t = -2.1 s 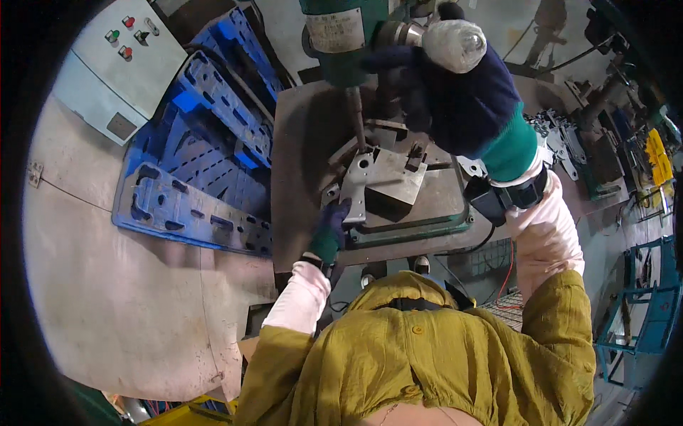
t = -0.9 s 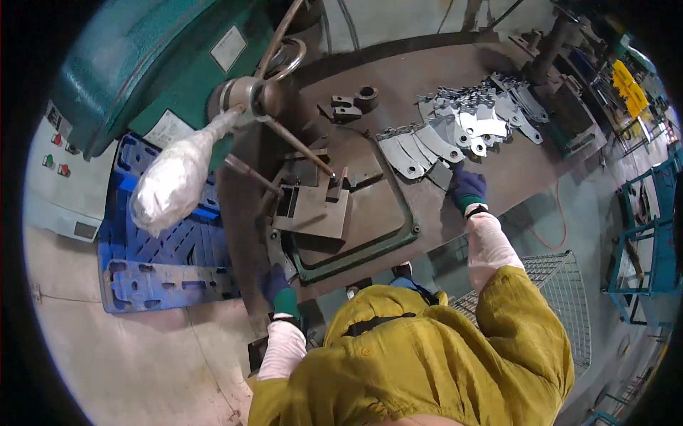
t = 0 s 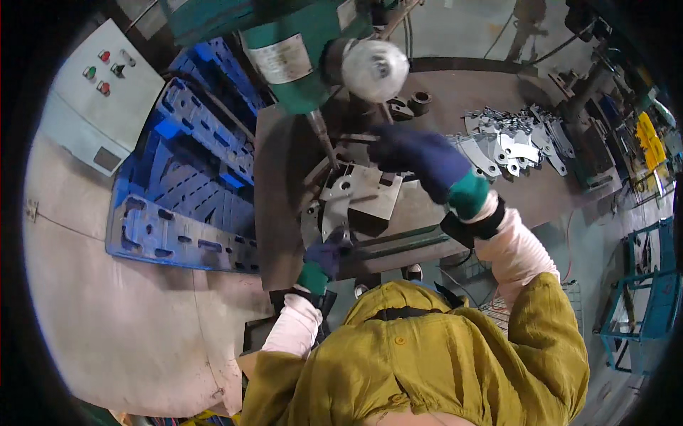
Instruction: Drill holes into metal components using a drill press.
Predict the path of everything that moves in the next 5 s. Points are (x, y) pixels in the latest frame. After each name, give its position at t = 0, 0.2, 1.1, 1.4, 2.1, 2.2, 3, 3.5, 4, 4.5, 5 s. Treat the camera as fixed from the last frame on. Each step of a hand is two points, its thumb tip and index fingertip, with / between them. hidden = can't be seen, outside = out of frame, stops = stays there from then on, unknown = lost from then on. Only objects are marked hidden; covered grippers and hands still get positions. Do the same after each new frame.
drill press feed handle with plastic-wrapped grip: (365, 66) (380, 65) (383, 121) (393, 112) (400, 105) (400, 104) (414, 76) (407, 96) (385, 58) (367, 67) (367, 67)
curved metal plate: (336, 208) (336, 196) (340, 192) (343, 191) (340, 192) (341, 191) (340, 193) (343, 193) (339, 193) (333, 214) (292, 255)
left hand: (343, 245)/(342, 233) (343, 216)/(344, 216) (344, 205)/(340, 201) (347, 208)/(336, 199) (344, 207)/(329, 204) (345, 208)/(330, 203) (345, 207)/(330, 203) (347, 206)/(342, 217) (335, 203)/(337, 205) (327, 234)/(328, 231) (296, 273)/(289, 272)
right hand: (393, 141)/(372, 132) (416, 67)/(364, 79) (375, 139)/(359, 135) (376, 145)/(373, 135) (389, 125)/(392, 109) (389, 124)/(392, 109) (411, 90)/(420, 72) (397, 111)/(401, 104) (381, 42)/(334, 48) (470, 127)/(467, 119) (444, 180)/(451, 156)

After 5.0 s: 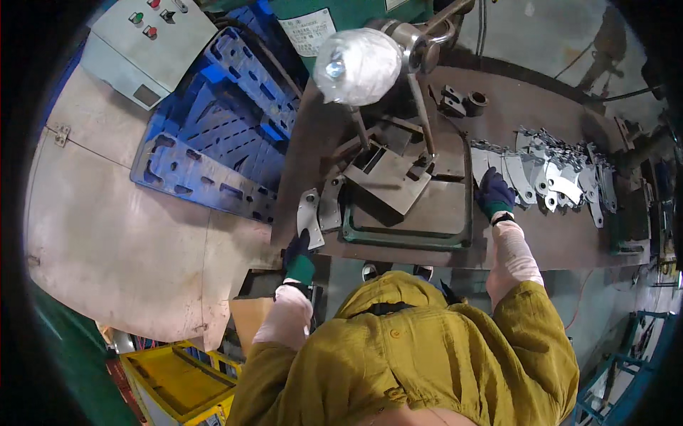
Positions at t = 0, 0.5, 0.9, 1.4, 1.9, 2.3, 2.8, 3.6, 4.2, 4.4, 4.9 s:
drill press feed handle with plastic-wrapped grip: (379, 59) (379, 59) (379, 59) (379, 59) (402, 47) (399, 50) (388, 113) (442, 100) (445, 99) (445, 99) (450, 91)
curved metal plate: (308, 218) (328, 202) (332, 199) stops
curved metal plate: (496, 165) (495, 172) (508, 178) (403, 216) (365, 177) (367, 171) stops
left hand: (307, 237)/(302, 234) (323, 215)/(313, 209) (332, 209)/(317, 195) (386, 222)/(397, 214) (362, 193)/(366, 196) (365, 178)/(369, 183) (366, 182)/(363, 176) (370, 186)/(361, 179) (369, 185)/(361, 182) (370, 186)/(363, 180) (365, 184)/(365, 184)
right hand: (479, 189)/(493, 168) (480, 197)/(495, 181) (514, 189)/(512, 190) (441, 223)/(428, 198) (452, 33)/(372, 47) (413, 25)/(347, 36) (382, 136)/(361, 122) (421, 132)/(426, 116) (430, 113)/(435, 105) (433, 112)/(437, 101) (439, 105)/(449, 83)

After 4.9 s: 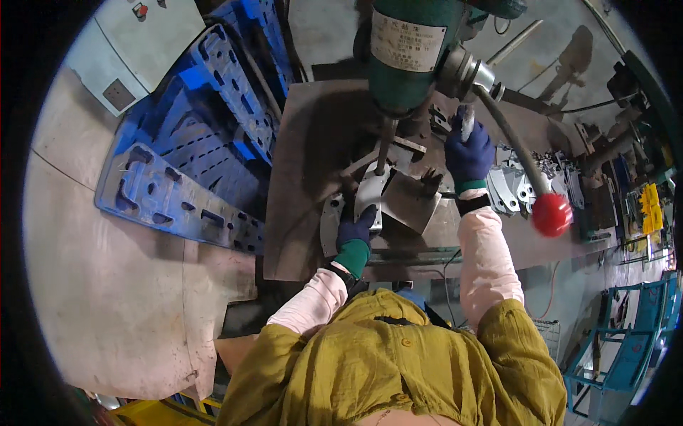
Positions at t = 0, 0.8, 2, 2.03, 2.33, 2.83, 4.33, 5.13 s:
drill press feed handle with plastic-wrapped grip: (467, 116) (463, 121) (521, 104) (521, 104) (521, 104) (521, 104) (528, 100) (475, 138)
curved metal plate: (369, 193) (370, 192) (324, 220) (327, 218) (335, 220) stops
curved metal plate: hidden hidden (480, 204) (480, 204) (480, 204) (480, 197) (374, 195) (373, 194)
left hand: (369, 206)/(363, 205) (374, 204)/(359, 206) (317, 233)/(313, 237) (320, 230)/(316, 235) (326, 229)/(314, 227) (323, 233)/(302, 225) (373, 208)/(370, 204) (371, 207)/(370, 205)
right hand: (453, 127)/(466, 108) (444, 145)/(444, 146) (503, 191)/(493, 181) (500, 199)/(496, 186) (508, 208)/(502, 214) (468, 217)/(490, 203) (544, 86)/(489, 79) (454, 189)/(438, 180)

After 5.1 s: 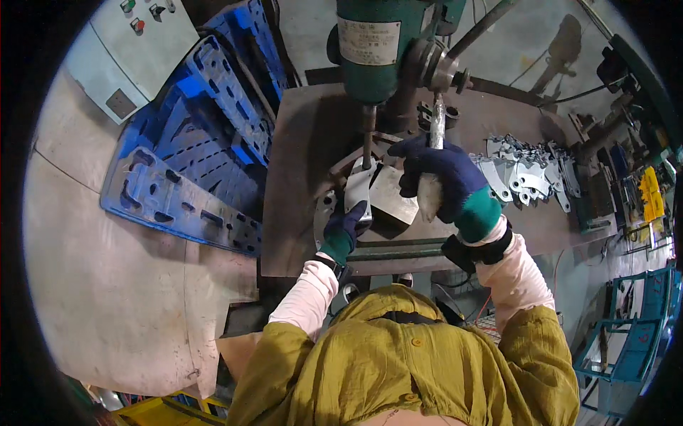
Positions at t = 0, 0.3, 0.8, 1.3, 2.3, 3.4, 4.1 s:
drill press feed handle with plastic-wrapped grip: (438, 121) (436, 120) (444, 116) (446, 117) (457, 85) (478, 74) (445, 74)
curved metal plate: (357, 189) (357, 188) (361, 187) (361, 187) (356, 190) (358, 201) (323, 219)
left hand: (359, 202)/(359, 202) (357, 203)/(355, 202) (364, 207)/(353, 205) (364, 206)/(360, 201) (362, 203)/(353, 197) (358, 211)/(357, 209) (319, 233)/(301, 235)
right hand: (422, 171)/(408, 165) (414, 150)/(407, 147) (427, 142)/(431, 133) (433, 132)/(440, 123) (452, 84)/(457, 67) (495, 58)/(439, 59) (507, 170)/(483, 174)

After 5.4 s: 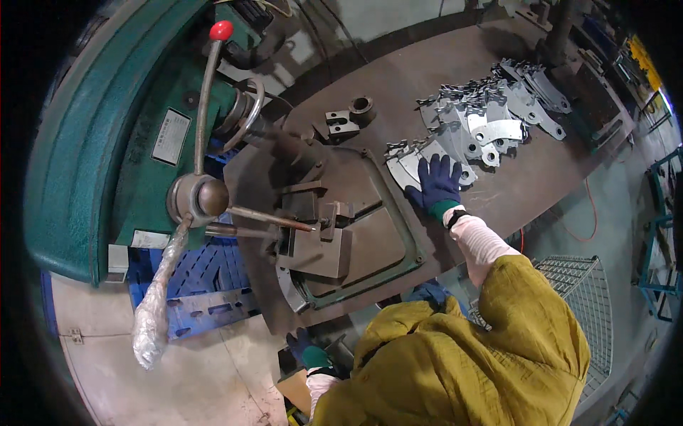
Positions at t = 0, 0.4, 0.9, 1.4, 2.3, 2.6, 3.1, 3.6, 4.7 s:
drill press feed handle with plastic-wrapped grip: (174, 245) (174, 245) (174, 245) (174, 245) (160, 271) (206, 279) (274, 198) (288, 172) (286, 136)
curved metal plate: (435, 155) (439, 177) (444, 191) (325, 300) (299, 242) (299, 241) (303, 238) (306, 236) (302, 244)
bunch of curved metal plates: (410, 173) (417, 193) (412, 207) stops
left hand: (300, 329)/(288, 329) (301, 326)/(290, 329) (295, 284)/(302, 282) (325, 314)/(334, 300) (302, 254)/(310, 254) (304, 254)/(308, 251) (309, 253)/(312, 250) (311, 253)/(313, 253) (308, 260)/(313, 260)
right hand: (412, 189)/(426, 160) (441, 202)/(461, 165) (457, 206)/(462, 199) (335, 279)/(331, 275) (136, 271)/(140, 296) (196, 287)/(189, 286) (277, 247)/(278, 231) (292, 207)/(291, 189) (297, 156)/(288, 136)

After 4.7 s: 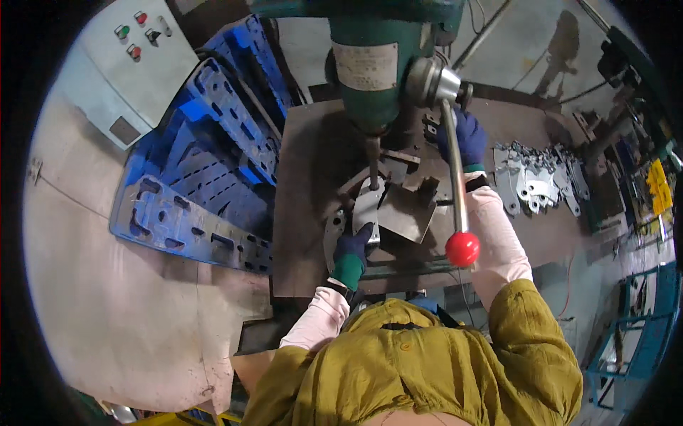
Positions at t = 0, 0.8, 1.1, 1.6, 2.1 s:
drill press feed handle with plastic-wrapped grip: (448, 106) (448, 147) (478, 94) (474, 100) (474, 100)
curved metal plate: (366, 209) (371, 204) (366, 206) (323, 246) (331, 236)
left hand: (369, 225)/(365, 229) (371, 218)/(370, 220) (363, 218)/(364, 217) (319, 262)/(319, 265) (332, 253)/(314, 253)
right hand: (443, 126)/(450, 107) (428, 187)/(417, 182) (484, 74)/(427, 90) (492, 178)/(463, 186) (515, 209)/(497, 210)

